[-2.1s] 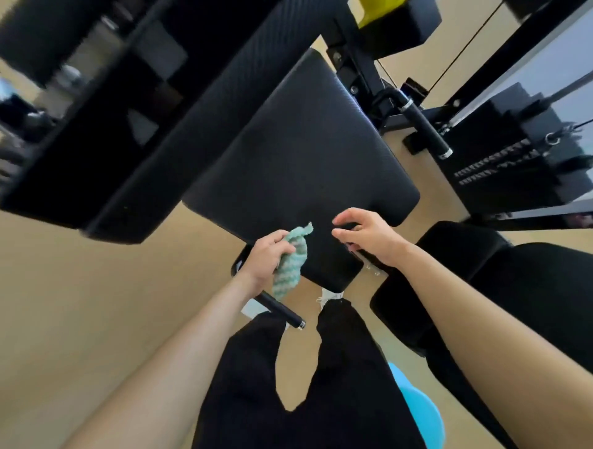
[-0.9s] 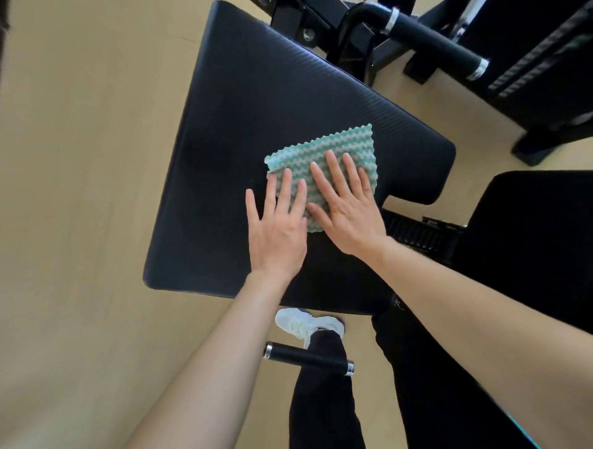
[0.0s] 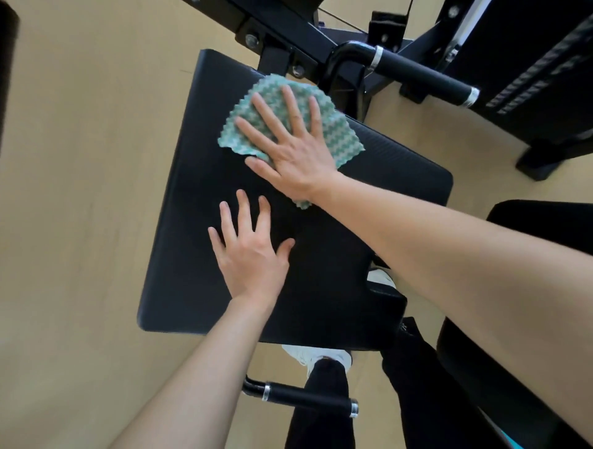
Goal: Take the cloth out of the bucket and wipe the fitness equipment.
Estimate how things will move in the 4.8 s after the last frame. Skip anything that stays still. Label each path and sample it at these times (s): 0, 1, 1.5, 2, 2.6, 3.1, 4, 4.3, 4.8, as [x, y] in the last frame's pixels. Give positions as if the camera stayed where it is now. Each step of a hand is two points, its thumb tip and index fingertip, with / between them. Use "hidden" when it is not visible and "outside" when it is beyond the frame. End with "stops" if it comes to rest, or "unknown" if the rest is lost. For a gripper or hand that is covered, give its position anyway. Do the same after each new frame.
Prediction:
green and white striped cloth: [289, 131] [334, 220] [315, 251] [358, 310] [269, 298] [213, 235] [342, 143] [404, 176] [424, 199]
left hand: [287, 241]/[258, 200] [279, 243]/[263, 205] [329, 268]/[322, 233] [369, 337]/[374, 299] [268, 324]/[256, 292] [197, 246]/[170, 221] [366, 130]/[354, 95] [414, 172]/[412, 145] [451, 208]/[458, 187]
right hand: [250, 158]/[244, 118] [304, 250]/[300, 214] [337, 276]/[342, 242] [370, 344]/[394, 313] [276, 332]/[275, 292] [212, 258]/[199, 221] [368, 150]/[384, 128] [408, 194]/[445, 175] [424, 222]/[451, 212]

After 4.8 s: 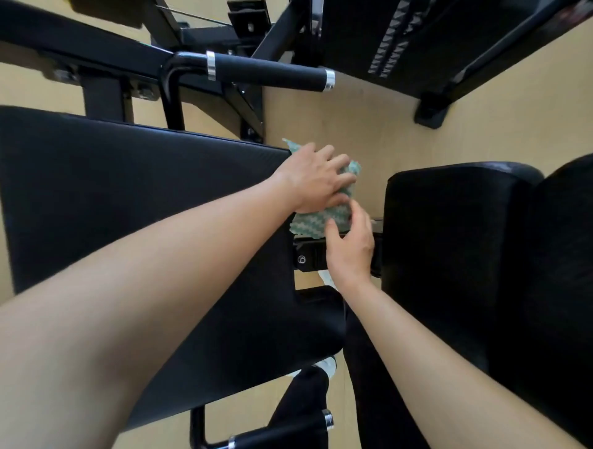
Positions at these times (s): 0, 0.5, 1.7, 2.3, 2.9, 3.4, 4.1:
green and white striped cloth: [324, 193] [322, 178] [35, 150] [51, 248] [67, 327] [100, 396] [169, 399]
left hand: [350, 196]/[353, 170] [343, 160]/[315, 154] outside [31, 273]/outside [40, 309]/[24, 324] [87, 385]/[51, 445] [163, 430]/[137, 395]
right hand: [330, 218]/[354, 197] [324, 172]/[330, 163] [34, 182]/outside [101, 278]/[67, 207] [156, 302]/[149, 234] [194, 332]/[175, 270] [217, 382]/[227, 387]

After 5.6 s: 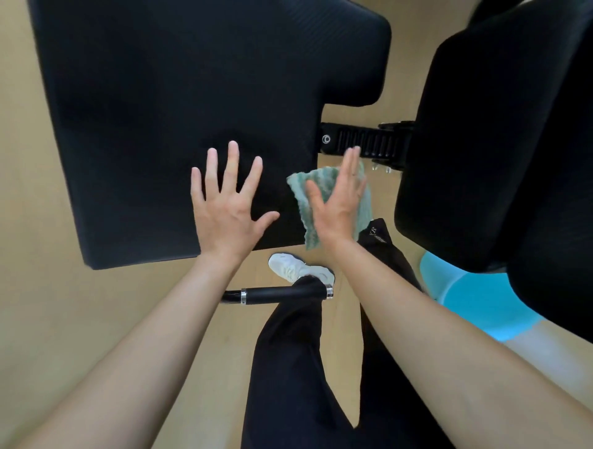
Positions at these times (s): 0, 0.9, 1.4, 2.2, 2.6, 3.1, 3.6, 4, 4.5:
green and white striped cloth: [330, 204] [246, 153] [185, 118] outside [316, 48] [269, 219] outside outside outside
left hand: [274, 211]/[253, 158] [195, 199]/[142, 167] [174, 208]/[145, 177] [220, 199]/[153, 184] [218, 199]/[152, 185] [197, 246]/[183, 219] outside/[200, 425] outside outside
right hand: [307, 179]/[351, 151] [225, 198]/[208, 147] [173, 176]/[139, 119] [188, 6]/outside [275, 66]/[312, 22] [290, 245]/[252, 224] outside outside outside

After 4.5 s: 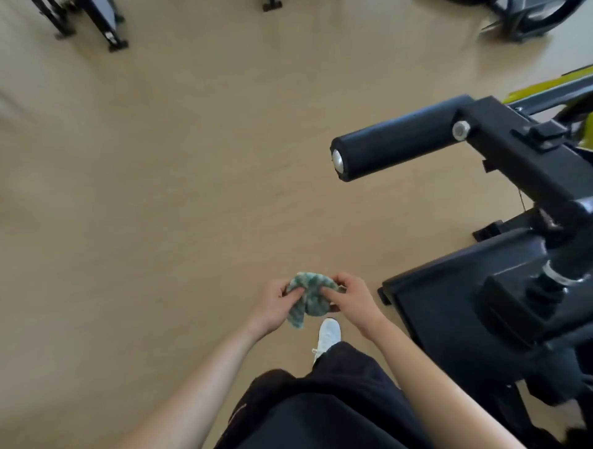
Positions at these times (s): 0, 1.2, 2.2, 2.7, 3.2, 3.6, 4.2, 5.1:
green and white striped cloth: [310, 295] [356, 137] [397, 126] [421, 116] [415, 122] [454, 115] [401, 131] [447, 121]
left hand: [300, 289]/[299, 303] [349, 122]/[349, 112] [404, 123]/[419, 118] [424, 120]/[440, 130] [408, 123]/[421, 139] [456, 118]/[463, 130] [383, 127]/[390, 147] [472, 104]/[480, 115]
right hand: [321, 291]/[324, 291] [371, 136]/[395, 137] [404, 132]/[422, 139] [394, 128]/[412, 138] [382, 129]/[388, 154] [394, 125]/[389, 148] [369, 128]/[376, 137] [469, 108]/[467, 131]

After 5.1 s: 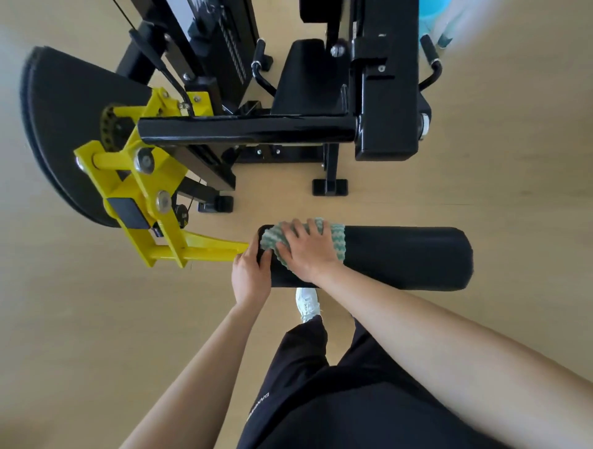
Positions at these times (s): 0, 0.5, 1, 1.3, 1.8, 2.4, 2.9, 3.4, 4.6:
green and white striped cloth: [306, 243] [383, 250] [446, 255] [423, 252] [299, 246] [403, 251] [429, 251] [318, 244] [444, 254]
left hand: [266, 250]/[261, 234] [266, 256]/[254, 251] [282, 229]/[267, 225] [277, 256]/[262, 234] [253, 279]/[258, 254] [270, 236]/[256, 226] [277, 243]/[259, 231] [254, 279]/[258, 261] [275, 235]/[259, 227]
right hand: [279, 241]/[286, 224] [363, 248]/[375, 231] [437, 242]/[450, 231] [399, 235]/[400, 226] [268, 250]/[271, 230] [379, 239]/[392, 230] [403, 229]/[409, 227] [288, 248]/[288, 231] [410, 234]/[424, 228]

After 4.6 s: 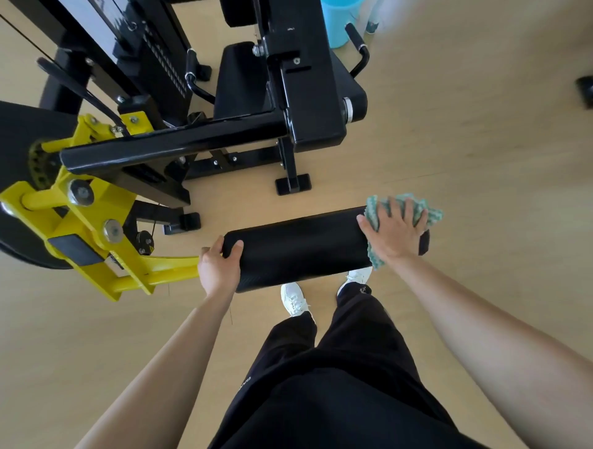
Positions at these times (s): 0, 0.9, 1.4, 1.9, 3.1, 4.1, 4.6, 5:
green and white striped cloth: [398, 225] [262, 249] [384, 229] [370, 224] [397, 226] [288, 242] [391, 230] [340, 231]
left hand: [237, 240]/[220, 236] [227, 300]/[233, 288] [234, 250]/[218, 247] [239, 247]/[222, 244] [250, 235]/[235, 229] [229, 281]/[227, 259] [258, 239]/[236, 221] [257, 263]/[242, 240]
right hand: [364, 213]/[378, 205] [240, 272]/[230, 246] [369, 222]/[377, 207] [339, 214]/[347, 206] [377, 213]/[387, 201] [260, 262]/[256, 237] [370, 211]/[382, 204] [308, 232]/[308, 219]

